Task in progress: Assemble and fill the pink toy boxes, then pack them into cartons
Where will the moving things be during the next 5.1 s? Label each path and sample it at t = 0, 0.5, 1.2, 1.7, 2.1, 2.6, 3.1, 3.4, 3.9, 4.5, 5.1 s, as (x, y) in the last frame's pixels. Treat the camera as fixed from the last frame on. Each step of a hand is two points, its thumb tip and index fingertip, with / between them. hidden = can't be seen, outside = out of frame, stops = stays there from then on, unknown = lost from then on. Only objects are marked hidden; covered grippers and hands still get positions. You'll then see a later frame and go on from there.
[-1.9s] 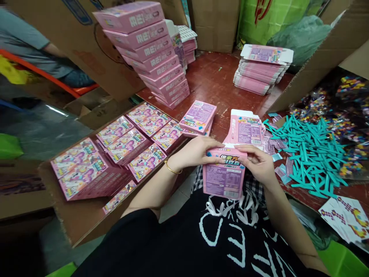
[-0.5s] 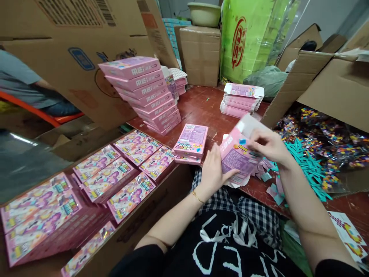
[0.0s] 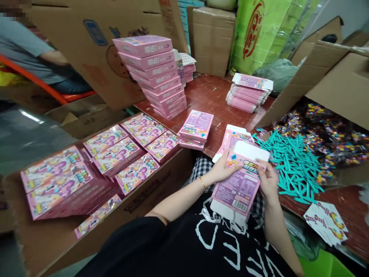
pink toy box: (238, 185) (240, 185) (242, 188) (241, 187) (252, 166) (245, 176) (246, 168) (234, 150) (238, 142) (237, 147) (237, 147)
clear bag of colorful beads: hidden hidden hidden hidden hidden hidden hidden hidden (301, 125) (268, 189) (260, 186)
white pattern card: hidden hidden hidden hidden hidden hidden hidden hidden hidden (325, 214) outside
left hand: (242, 166)/(240, 155) (236, 158)/(229, 152) (239, 160)/(236, 156) (242, 168)/(235, 161) (233, 160)/(224, 140) (239, 184)/(237, 161) (249, 169)/(242, 153) (236, 142)/(228, 130) (249, 147)/(248, 141) (276, 189)/(268, 172) (269, 177)/(260, 171)
right hand: (259, 166)/(259, 163) (251, 163)/(246, 162) (249, 165)/(248, 166) (250, 172)/(250, 167) (271, 184)/(261, 178) (264, 165)/(269, 165) (272, 151)/(270, 151) (286, 126)/(295, 125) (302, 122)/(301, 128) (327, 209)/(339, 215) outside

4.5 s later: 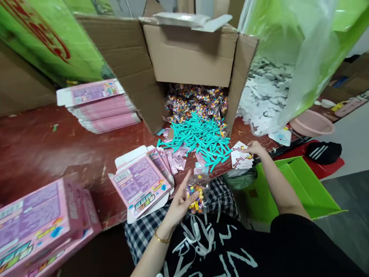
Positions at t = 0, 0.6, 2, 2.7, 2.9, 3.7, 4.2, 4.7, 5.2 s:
clear bag of colorful beads: (197, 192) (194, 192) (189, 192) (183, 181) (179, 190) hidden hidden hidden hidden
white pattern card: (242, 154) (246, 116) hidden (200, 198) (193, 206) (180, 192) (180, 193) (177, 193) (189, 216)
white plastic pegboard: hidden hidden hidden (196, 178) (189, 184) (190, 210) (188, 215) (189, 211) (199, 241)
teal plastic tweezers: hidden hidden hidden hidden hidden hidden hidden (183, 186) (194, 231)
left hand: (198, 190)/(191, 173) (191, 179)/(188, 174) (190, 186)/(189, 182) (184, 188)/(183, 176) (185, 192)/(182, 182) (166, 194)/(176, 185) (178, 196)/(171, 180) (174, 195)/(177, 184) (196, 224)/(189, 209)
right hand: (240, 150)/(246, 147) (249, 115)/(251, 115) (232, 121)/(232, 124) (202, 189)/(208, 190) (186, 199)/(197, 201) (181, 194)/(183, 193) (187, 139)/(184, 137) (177, 166)/(188, 165) (175, 200)/(177, 192)

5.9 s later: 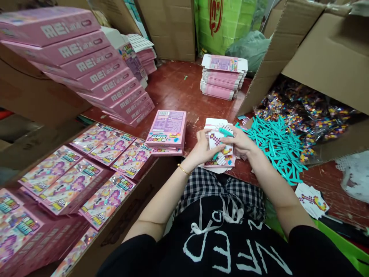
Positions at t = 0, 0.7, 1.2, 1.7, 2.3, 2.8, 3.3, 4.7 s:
pink toy box: (212, 132) (218, 182) (223, 194) (226, 197) (225, 193) (222, 202) stops
white pattern card: (220, 145) (215, 144) (220, 164) hidden hidden hidden hidden hidden
white plastic pegboard: (223, 161) (213, 133) hidden hidden hidden hidden hidden hidden
teal plastic tweezers: (224, 134) (222, 139) (229, 168) hidden hidden hidden hidden hidden
left hand: (221, 147)/(211, 131) (217, 162)/(204, 144) (224, 178)/(211, 157) (230, 182)/(213, 155) (223, 178)/(214, 158) (222, 178)/(214, 167) (223, 179)/(217, 174) (225, 187)/(218, 173)
right hand: (222, 136)/(221, 125) (219, 147)/(216, 130) (230, 172)/(226, 167) (233, 175)/(229, 173) (238, 177)/(241, 161) (233, 178)/(238, 166) (239, 179)/(233, 172) (246, 186)/(251, 179)

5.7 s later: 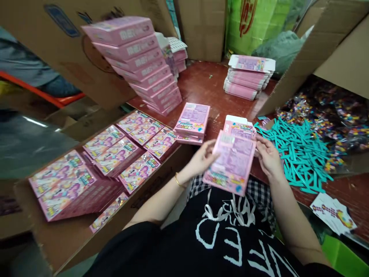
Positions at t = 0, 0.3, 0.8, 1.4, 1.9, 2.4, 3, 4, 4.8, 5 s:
pink toy box: (231, 161) (187, 114) stops
pink toy box: (239, 127) (239, 127) (237, 140) (246, 145) (265, 176) (241, 186) (240, 187) (251, 171) (238, 146) (236, 142)
left hand: (218, 149)/(216, 138) (183, 104)/(181, 105) unknown
right hand: (255, 144)/(255, 140) (238, 145)/(237, 144) (234, 136)/(237, 123) (257, 130)/(262, 130) (275, 166)/(305, 154) (259, 163)/(265, 156) (255, 170)/(255, 165) (267, 142)/(267, 142) (331, 132)/(332, 130) (343, 130)/(349, 125)

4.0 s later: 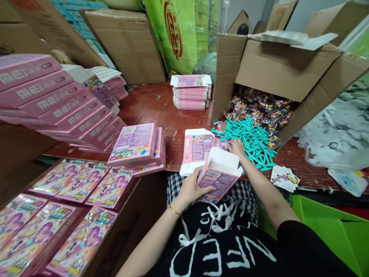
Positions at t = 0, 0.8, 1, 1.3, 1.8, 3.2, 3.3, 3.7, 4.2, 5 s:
pink toy box: (218, 176) (201, 157) (198, 155) stops
clear bag of colorful beads: hidden hidden (273, 117) (257, 127) (229, 177) (231, 179) (232, 179) (232, 186) (232, 190) (233, 190)
left hand: (214, 188)/(206, 168) (201, 154)/(190, 145) (198, 153)/(186, 143) (216, 153)/(222, 155) (237, 178)/(235, 172) (239, 179)/(235, 174) (239, 179)/(234, 174) (240, 185)/(238, 182) stops
right hand: (226, 144)/(226, 143) (263, 121)/(264, 119) (269, 117)/(272, 113) (257, 138)/(256, 127) (284, 173)/(293, 169) (280, 184)/(282, 158) (280, 184)/(283, 158) (319, 196)/(326, 188) (309, 192)/(314, 184) (309, 193)/(315, 183)

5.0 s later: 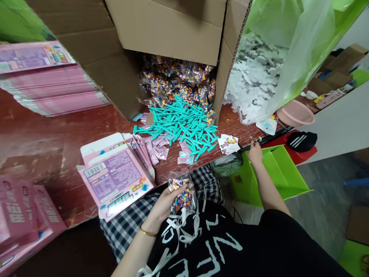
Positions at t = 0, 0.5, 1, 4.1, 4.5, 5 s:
clear bag of colorful beads: (183, 195) (182, 193) (180, 193) (173, 181) (177, 170) (160, 188)
white pattern card: (229, 143) (229, 143) (228, 144) hidden (216, 158) (196, 157)
white plastic pegboard: hidden hidden hidden hidden (205, 141) (156, 173)
left hand: (188, 186)/(189, 181) (187, 185)/(188, 181) (187, 185)/(188, 182) (176, 182)/(173, 172) (175, 168)/(175, 164) (169, 182)/(165, 172)
right hand: (249, 151)/(251, 141) (250, 141)/(251, 146) (230, 143)/(230, 135) (217, 103)/(220, 103) (215, 157)/(213, 150) (192, 166)/(199, 142)

